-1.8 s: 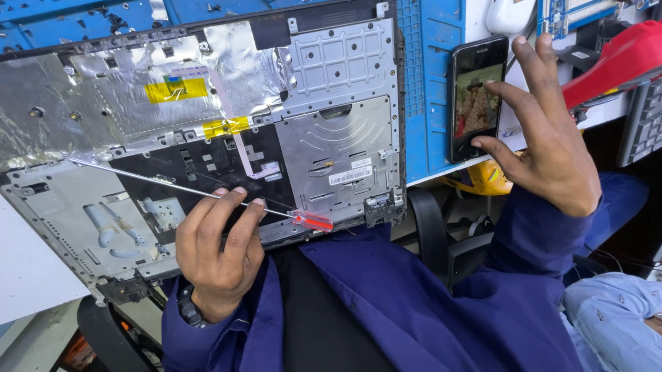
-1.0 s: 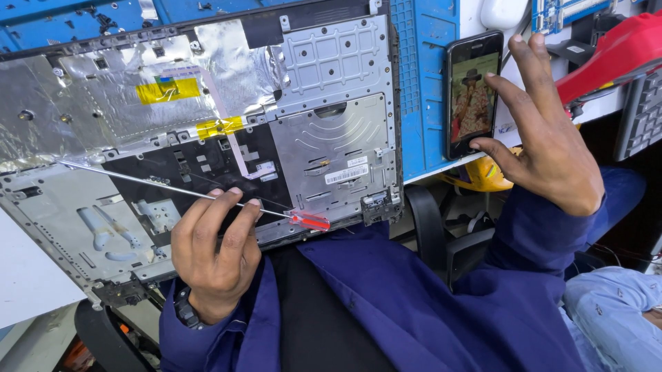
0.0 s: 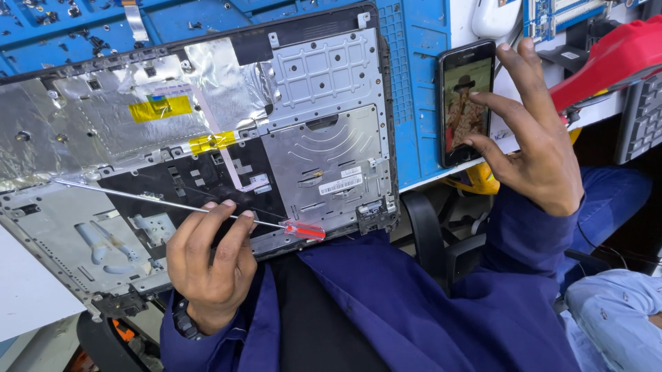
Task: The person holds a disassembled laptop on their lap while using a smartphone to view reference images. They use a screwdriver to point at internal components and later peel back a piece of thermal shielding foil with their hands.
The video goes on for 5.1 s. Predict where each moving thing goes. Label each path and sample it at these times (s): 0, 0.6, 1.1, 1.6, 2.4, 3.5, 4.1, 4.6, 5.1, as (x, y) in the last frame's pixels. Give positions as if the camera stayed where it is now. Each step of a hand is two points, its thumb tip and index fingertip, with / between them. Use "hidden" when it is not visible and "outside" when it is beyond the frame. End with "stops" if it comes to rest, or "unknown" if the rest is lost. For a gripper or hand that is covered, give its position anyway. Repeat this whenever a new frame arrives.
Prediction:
long screwdriver with red handle: (190, 208) (189, 209) (188, 208) (190, 207) (190, 207) (190, 209) (188, 211) (189, 213) (176, 267)
left hand: (238, 214)/(249, 213) (237, 214)/(249, 214) (237, 213)/(248, 214) (238, 213)/(250, 212) (241, 213)/(249, 213) (233, 220)/(247, 219) (222, 227)/(250, 216) (226, 221)/(249, 218) (247, 265)/(263, 259)
right hand: (462, 137)/(471, 98) (463, 136)/(471, 99) (468, 134)/(478, 98) (472, 130)/(482, 102) (469, 128)/(475, 104) (494, 165)/(505, 166) (495, 184)/(492, 173) (494, 183)/(489, 175) (445, 245)/(444, 235)

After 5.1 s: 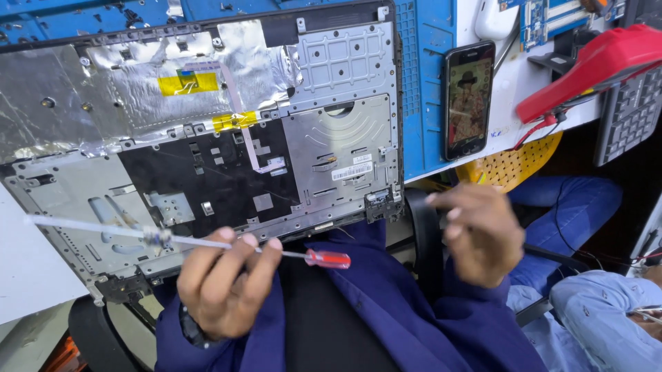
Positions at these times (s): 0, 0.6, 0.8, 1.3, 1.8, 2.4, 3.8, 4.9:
long screwdriver with red handle: (192, 241) (285, 264) (287, 289) (285, 312) (253, 262) (240, 255) (231, 259) (226, 258)
left hand: (261, 242)/(277, 236) (247, 309)/(187, 315) (225, 312)/(153, 286) (215, 303)/(242, 288) (185, 268)/(204, 257) (181, 259)/(194, 247) (175, 264)/(188, 254) (169, 264)/(187, 252)
right hand: (451, 225)/(450, 216) (354, 306)/(340, 294) (357, 327)/(342, 324) (456, 245)/(461, 213) (480, 120)/(488, 111) (496, 132)/(509, 130) (489, 133)/(492, 124) (494, 118)/(486, 98)

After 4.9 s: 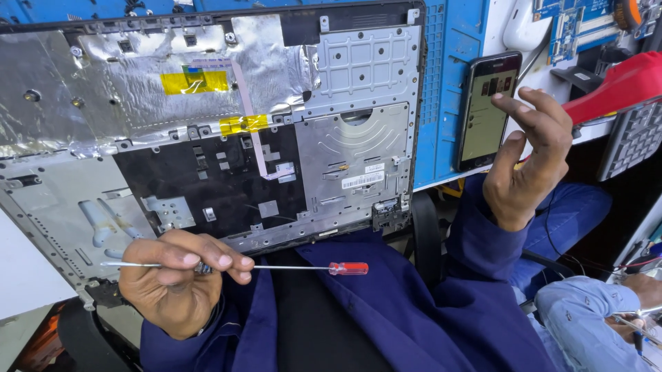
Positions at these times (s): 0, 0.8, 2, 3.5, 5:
long screwdriver with red handle: (236, 267) (235, 266) (234, 267) (243, 264) (273, 282)
left hand: (176, 273)/(194, 259) (177, 275)/(193, 260) (177, 274)/(191, 261) (183, 270)/(195, 259) (246, 304)/(234, 263)
right hand: (522, 132)/(520, 111) (531, 145)/(537, 120) (538, 137)/(547, 112) (547, 113)/(554, 105) (334, 283)/(318, 275)

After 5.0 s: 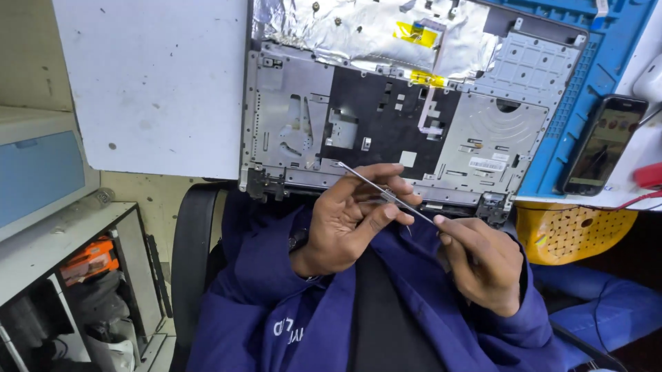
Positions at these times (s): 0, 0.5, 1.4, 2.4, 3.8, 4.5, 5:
long screwdriver with red handle: (409, 208) (400, 217) (419, 213) (408, 204) (410, 182) (412, 188) (402, 190)
left hand: (395, 209)/(399, 171) (378, 211)/(354, 174) (415, 209)/(400, 203) (394, 196)/(381, 192) (375, 182)/(370, 169) (376, 185)/(372, 171) (369, 188)/(366, 174)
right hand: (449, 234)/(440, 219) (431, 249)/(416, 228) (443, 244)/(437, 225) (436, 238)/(428, 219) (605, 202)/(608, 199) (598, 197)/(603, 192) (602, 207)/(598, 193)

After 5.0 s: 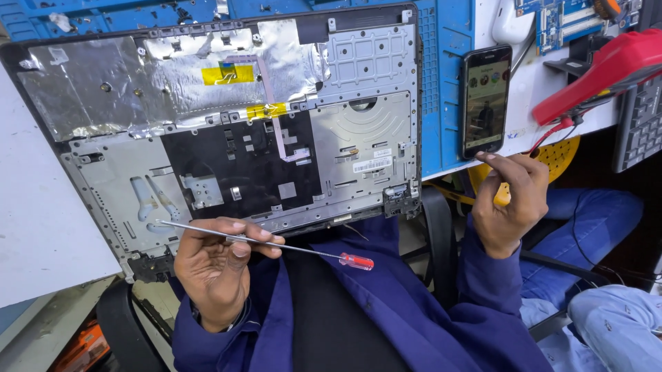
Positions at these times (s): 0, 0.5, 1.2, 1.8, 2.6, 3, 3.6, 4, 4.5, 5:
long screwdriver with red handle: (267, 243) (243, 268) outside outside (521, 122) (494, 92) (384, 69) (384, 69) hidden hidden
black smartphone: (485, 102) (485, 102) (553, 34) outside outside outside hidden hidden hidden hidden
silver shielding foil sheet: (178, 81) (178, 81) (178, 81) (178, 81) (178, 81) (178, 81) (178, 81) (198, 56) (208, 59) (218, 63)
left hand: (242, 245)/(238, 230) (238, 254)/(237, 238) (182, 298)/(176, 282) (251, 300)/(235, 291) (167, 287)/(50, 266) (125, 155)/(115, 121) (100, 109)/(109, 122) (69, 127)/(56, 108) (71, 122)/(64, 113) outside
right hand: (502, 167)/(489, 158) (470, 127)/(513, 102) (525, 40)/outside (477, 105)/(491, 79) (508, 123)/(505, 103) (484, 117)/(485, 96) (447, 201)/(448, 174) (155, 132)/(158, 114) (166, 124)/(177, 113) (151, 123)/(166, 114)

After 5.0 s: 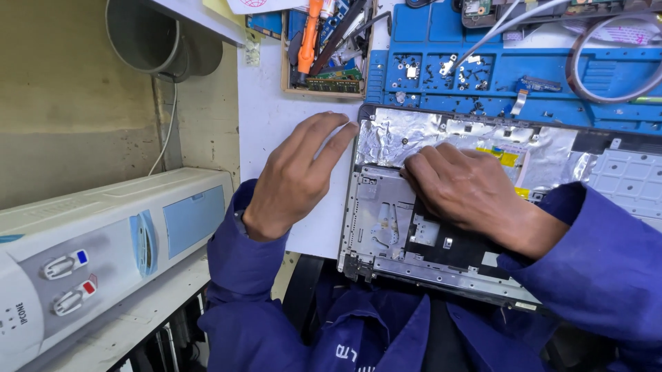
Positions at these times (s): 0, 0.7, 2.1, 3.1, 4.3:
left hand: (343, 142)/(357, 129) (348, 171)/(360, 163) (355, 160)/(354, 155) (355, 155)/(362, 145) (349, 173)/(336, 138)
right hand: (412, 171)/(420, 166) (420, 173)/(420, 171) (422, 169)/(424, 173) (420, 168)/(422, 172) (370, 149)/(383, 154)

